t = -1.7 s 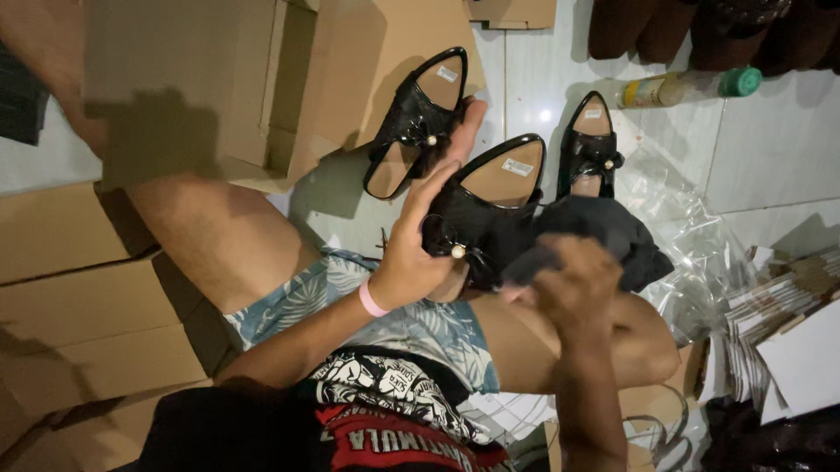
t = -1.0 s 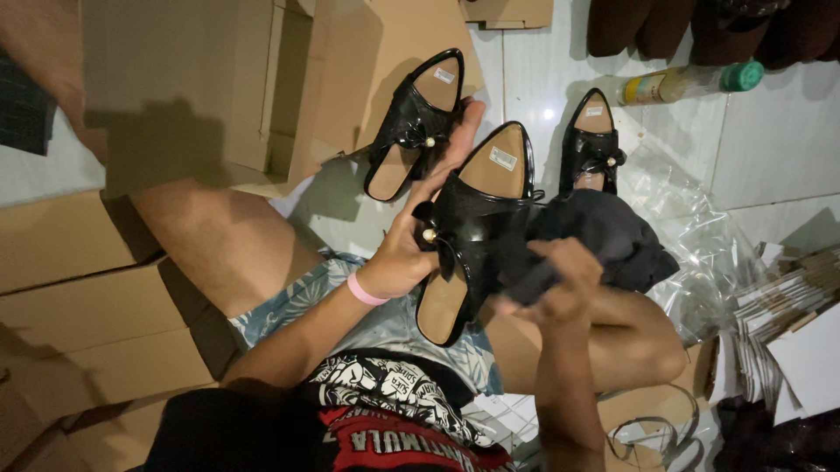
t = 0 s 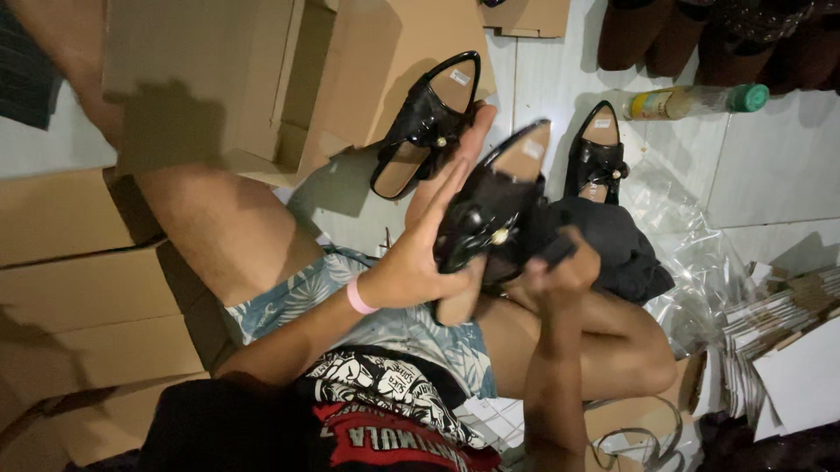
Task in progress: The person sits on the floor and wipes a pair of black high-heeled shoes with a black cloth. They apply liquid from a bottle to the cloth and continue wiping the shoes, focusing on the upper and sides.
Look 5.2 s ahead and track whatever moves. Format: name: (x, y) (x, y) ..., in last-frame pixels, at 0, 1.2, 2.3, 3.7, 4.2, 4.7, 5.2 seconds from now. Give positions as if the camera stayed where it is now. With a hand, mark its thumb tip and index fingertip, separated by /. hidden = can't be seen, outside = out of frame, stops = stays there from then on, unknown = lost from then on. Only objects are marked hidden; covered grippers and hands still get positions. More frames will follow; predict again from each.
black wiping cloth: (604, 249) (591, 250) (586, 250) (588, 252) (589, 249) (588, 250) (594, 246)
black pointed shoe with pearl bow: (491, 218) (496, 180) (496, 182) (501, 183) (501, 182) (498, 184) (502, 190)
left hand: (474, 261)/(465, 163) (502, 279)/(480, 164) (492, 271)/(474, 165) (498, 274)/(477, 167) (488, 268)/(477, 165) (492, 277)/(473, 167) (480, 274)/(483, 172)
right hand: (542, 248)/(544, 232) (505, 285)/(536, 290) (501, 271)/(528, 275) (495, 285)/(524, 286) (496, 266)/(528, 279) (490, 287)/(505, 284) (497, 257)/(531, 268)

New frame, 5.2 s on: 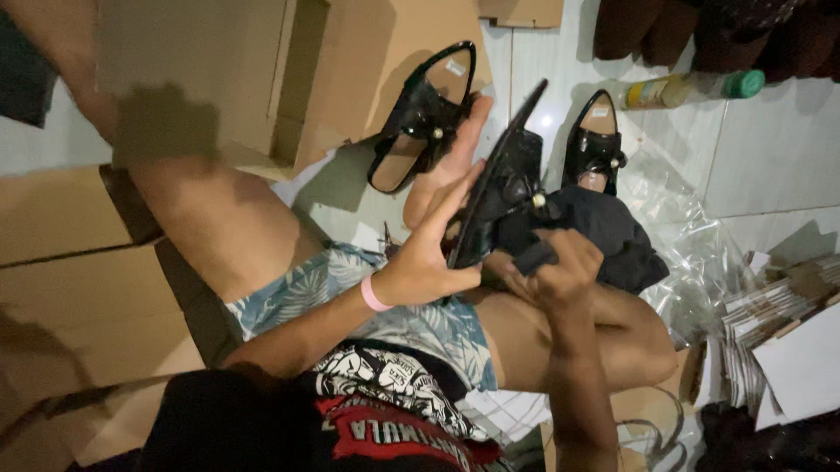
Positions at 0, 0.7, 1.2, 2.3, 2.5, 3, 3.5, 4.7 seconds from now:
black pointed shoe with pearl bow: (500, 181) (511, 186) (516, 196) (500, 192) (494, 189) (498, 197) (484, 242) (547, 181)
black pointed shoe with pearl bow: (423, 115) (423, 115) (423, 115) (423, 115) (423, 115) (423, 115) (423, 115) (495, 83)
left hand: (480, 265)/(481, 163) (477, 271)/(482, 174) (475, 251)/(482, 177) (474, 257)/(461, 186) (461, 241)/(448, 189) (464, 259)/(461, 179) (458, 250)/(483, 205) (508, 126)/(449, 57)
right hand: (496, 249)/(531, 260) (481, 280)/(516, 286) (489, 264)/(509, 263) (459, 261)/(476, 268) (476, 270)/(495, 281) (516, 255)/(543, 263) (581, 213)/(581, 215) (595, 242)/(583, 249)

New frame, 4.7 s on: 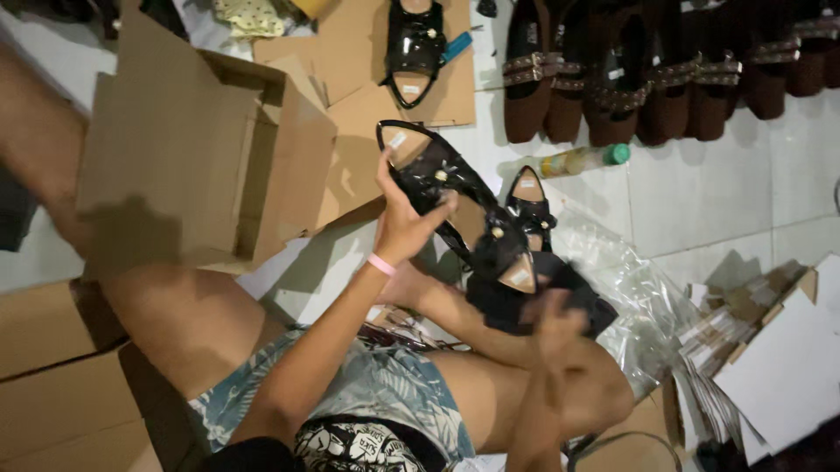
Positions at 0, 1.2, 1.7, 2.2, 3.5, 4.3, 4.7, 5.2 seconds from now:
black wiping cloth: (549, 294) (577, 250) (592, 251) (604, 255) (533, 291) (526, 300) (526, 297) (525, 309)
plastic bottle with green cap: (583, 160) (599, 176) (680, 198) (702, 204) (616, 182) stops
black pointed shoe with pearl bow: (428, 177) (484, 180) stops
black pointed shoe with pearl bow: hidden hidden (429, 231) (442, 237) (459, 220) (486, 249) (478, 256) (477, 265)
black pointed shoe with pearl bow: (415, 46) (419, 31) (327, 359) stops
left hand: (450, 206)/(394, 156) (444, 14)/(419, 11) (400, 291)/(391, 251) (436, 230)/(420, 193) (447, 248)/(425, 185) (463, 274)/(447, 220) (455, 284)/(436, 216) (454, 296)/(439, 222)
right hand: (553, 295)/(545, 303) (619, 170)/(627, 188) (726, 217)/(709, 199) (762, 224)/(737, 225) (503, 304)/(513, 298) (484, 326)/(508, 322) (525, 348)/(521, 338) (516, 354)/(531, 351)

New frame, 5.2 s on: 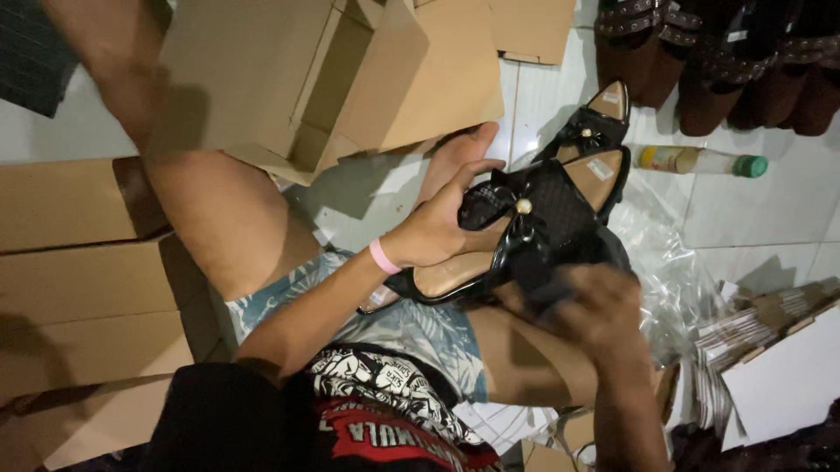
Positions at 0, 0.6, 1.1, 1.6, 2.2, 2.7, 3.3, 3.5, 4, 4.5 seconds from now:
black wiping cloth: (564, 273) (576, 262) (574, 266) (584, 266) (585, 275) (582, 284) (585, 278) (581, 278) (585, 268) (596, 261)
black pointed shoe with pearl bow: (532, 220) (523, 221) (512, 204) (523, 211) (544, 216) (551, 235) (547, 250) (550, 250) (527, 254) (533, 257)
left hand: (502, 247)/(499, 168) (499, 242)/(497, 165) (499, 226)/(494, 161) (501, 244)/(489, 160) (509, 262)/(504, 177) (493, 250)/(522, 200) (482, 254)/(535, 225) (479, 259)/(535, 232) (459, 254)/(512, 231) (443, 257)/(507, 239)
right hand: (544, 313)/(563, 313) (541, 321)/(544, 313) (491, 301)/(504, 299) (504, 285)/(516, 283) (507, 293)/(523, 289) (553, 308)/(569, 315) (564, 303)/(589, 315) (565, 300)/(565, 311) (524, 297)/(542, 293) (523, 283)/(557, 293)

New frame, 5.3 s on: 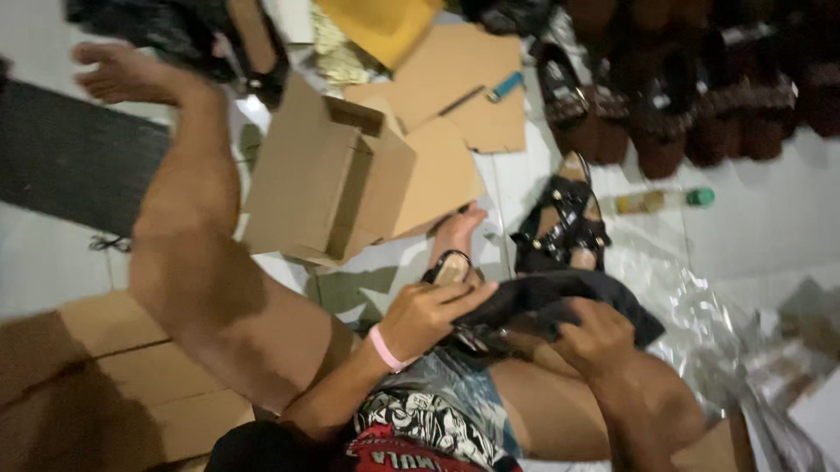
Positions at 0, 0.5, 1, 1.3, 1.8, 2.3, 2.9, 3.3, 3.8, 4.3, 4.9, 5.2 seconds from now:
black wiping cloth: (591, 304) (589, 300) (596, 309) (600, 322) (603, 324) (598, 322) (584, 317) (582, 321) (580, 322) (588, 321) stops
black pointed shoe with pearl bow: (518, 302) (458, 295) (475, 265) (480, 265) (491, 253) (481, 255) (467, 270) (475, 288) (476, 292) (458, 263) (447, 258) (446, 264)
left hand: (451, 309)/(492, 285) (459, 306)/(497, 276) (457, 326)/(491, 287) (466, 333)/(494, 294) (484, 335)/(488, 287) (483, 317)/(478, 274) (492, 332)/(481, 280) (492, 338)/(493, 295) (493, 334)/(496, 307) (494, 333)/(461, 264) (502, 341)/(459, 265) (496, 334)/(469, 266)
right hand: (531, 344)/(557, 339) (560, 316)/(568, 319) (567, 343)/(577, 343) (561, 382)/(570, 368) (542, 398)/(565, 385) (554, 377)/(580, 385) (477, 366)/(512, 362) (478, 383)/(511, 377) (475, 395)/(519, 396) (510, 367)/(531, 384) (534, 336)/(550, 347) (532, 348)/(556, 362)

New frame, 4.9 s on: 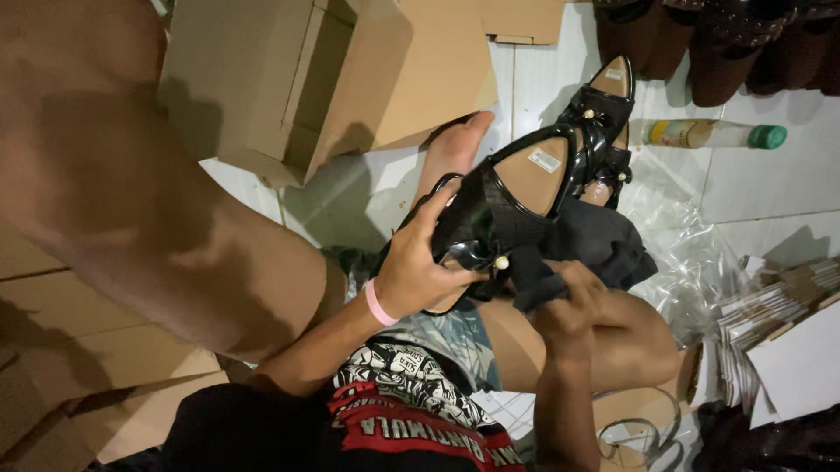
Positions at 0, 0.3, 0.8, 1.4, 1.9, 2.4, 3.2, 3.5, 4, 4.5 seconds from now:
black wiping cloth: (588, 246) (587, 251) (585, 252) (572, 256) (578, 252) (630, 205) (635, 194) (649, 211) (624, 210) (627, 227)
plastic bottle with green cap: (715, 134) (715, 134) (715, 134) (715, 134) (715, 134) (715, 134) (749, 158) (834, 225) (724, 161) (743, 139)
black pointed shoe with pearl bow: (499, 212) (485, 217) (471, 195) (446, 190) (467, 191) (571, 206) (530, 203) (530, 203) (530, 203) hidden
black pointed shoe with pearl bow: (420, 210) (420, 210) (420, 210) (420, 210) (420, 210) (420, 210) (412, 191) (406, 186) (463, 184) (538, 121)
left hand: (491, 272)/(452, 182) (484, 263)/(464, 183) (465, 227)/(457, 178) (445, 222)/(447, 180) (442, 223)/(446, 180) (510, 255)/(505, 200) (435, 207)/(466, 184) (421, 205)/(392, 184) (453, 211)/(443, 158) (484, 125)/(514, 94)
right hand: (523, 265)/(541, 279) (519, 278)/(543, 294) (501, 295)/(532, 312) (461, 324)/(495, 329) (457, 315)/(486, 318) (741, 154)/(801, 163) (783, 149)/(814, 170) (811, 176)/(830, 195) (767, 147)/(780, 160) (686, 244)/(671, 248)

